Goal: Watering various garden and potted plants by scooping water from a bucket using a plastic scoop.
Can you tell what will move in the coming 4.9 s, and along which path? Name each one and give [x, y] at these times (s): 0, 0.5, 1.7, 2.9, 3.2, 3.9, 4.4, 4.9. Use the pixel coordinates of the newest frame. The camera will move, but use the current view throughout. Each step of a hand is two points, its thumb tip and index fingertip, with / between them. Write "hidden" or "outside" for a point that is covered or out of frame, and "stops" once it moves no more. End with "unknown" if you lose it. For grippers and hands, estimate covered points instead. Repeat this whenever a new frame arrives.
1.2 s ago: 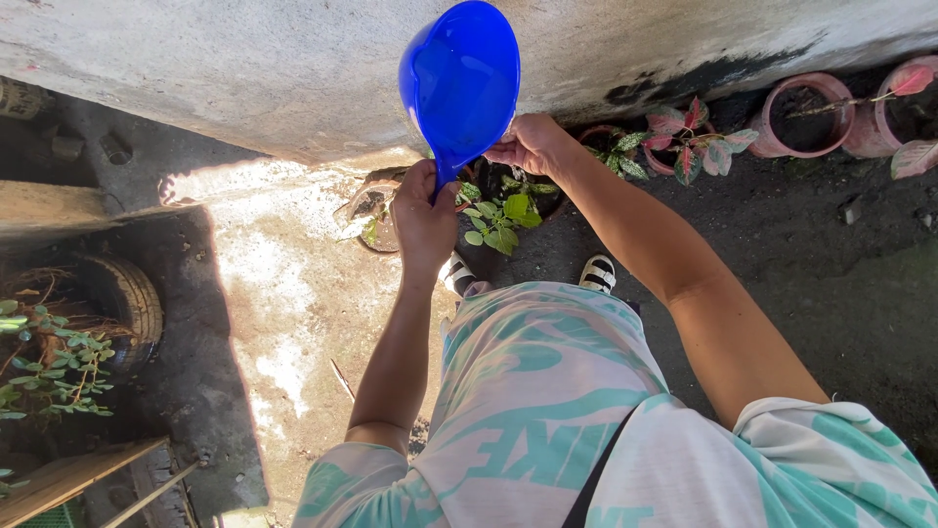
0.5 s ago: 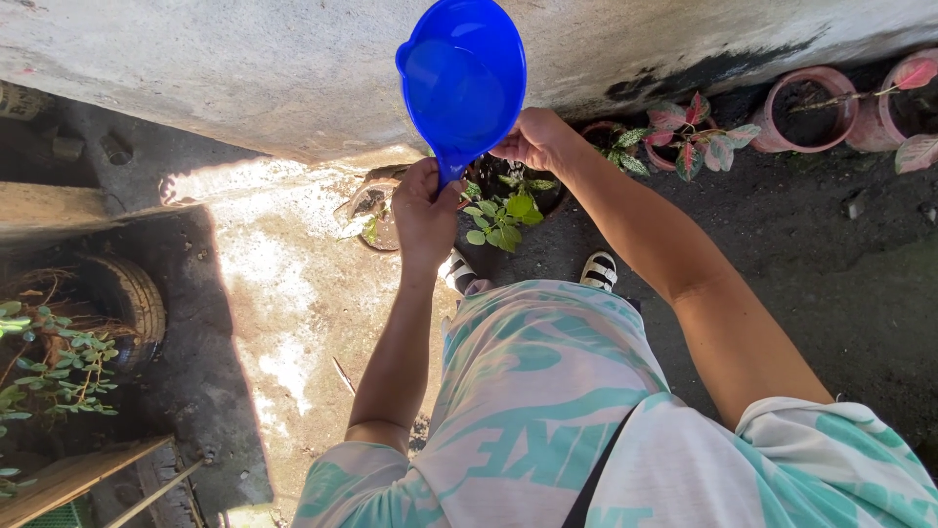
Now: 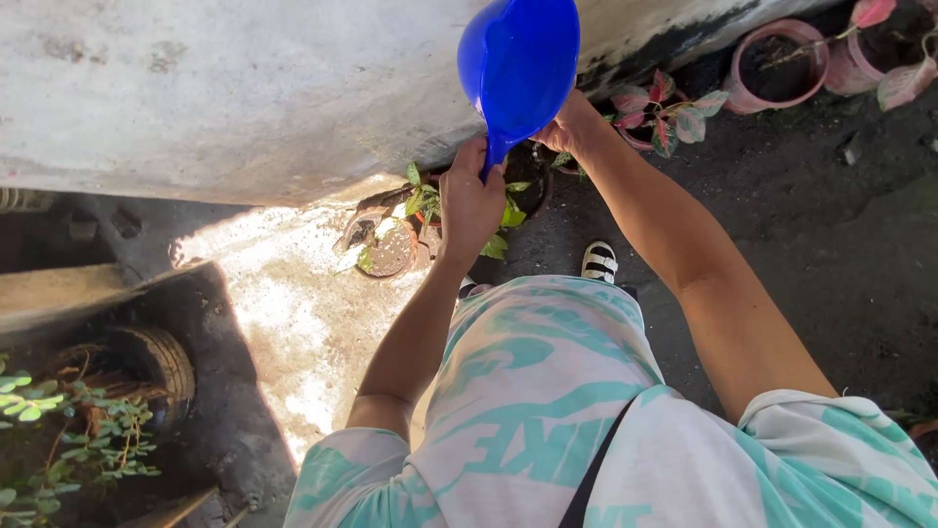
blue plastic scoop: [517, 66] [595, 24] outside [376, 155] [229, 258] [54, 411] [8, 508] outside
left hand: [495, 166]/[490, 138] [557, 121]/[550, 89] [570, 89]/[570, 54] [398, 248]/[389, 233] [273, 326]/[252, 320] [120, 435]/[98, 440] [58, 504]/[39, 515] outside
right hand: [526, 101]/[512, 103] [595, 67]/[582, 65] [620, 44]/[617, 39] [419, 122]/[437, 124] [254, 238]/[261, 230] [93, 384]/[95, 377] [25, 468]/[21, 465] outside

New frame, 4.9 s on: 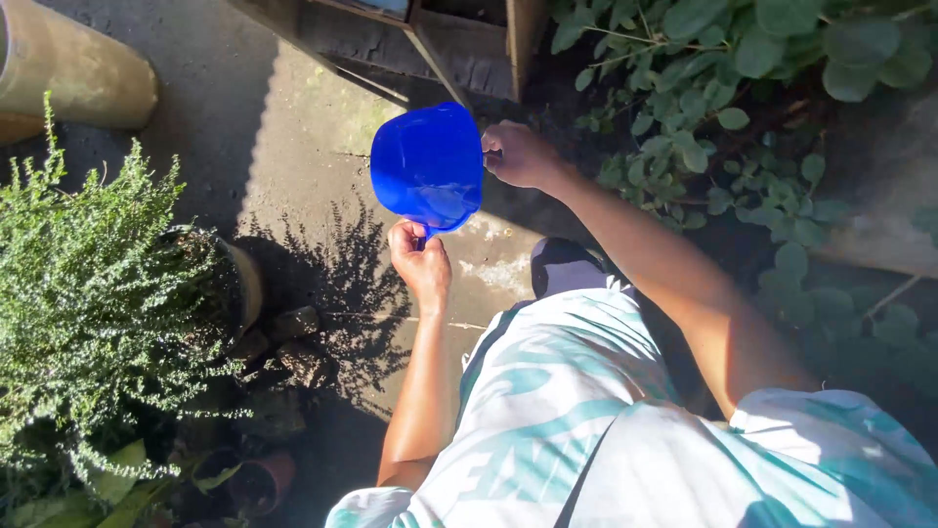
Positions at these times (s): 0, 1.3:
blue plastic scoop: [427, 169] outside
left hand: [431, 246]/[422, 239] [48, 86]/[33, 91]
right hand: [484, 162]/[481, 155] [22, 13]/[18, 10]

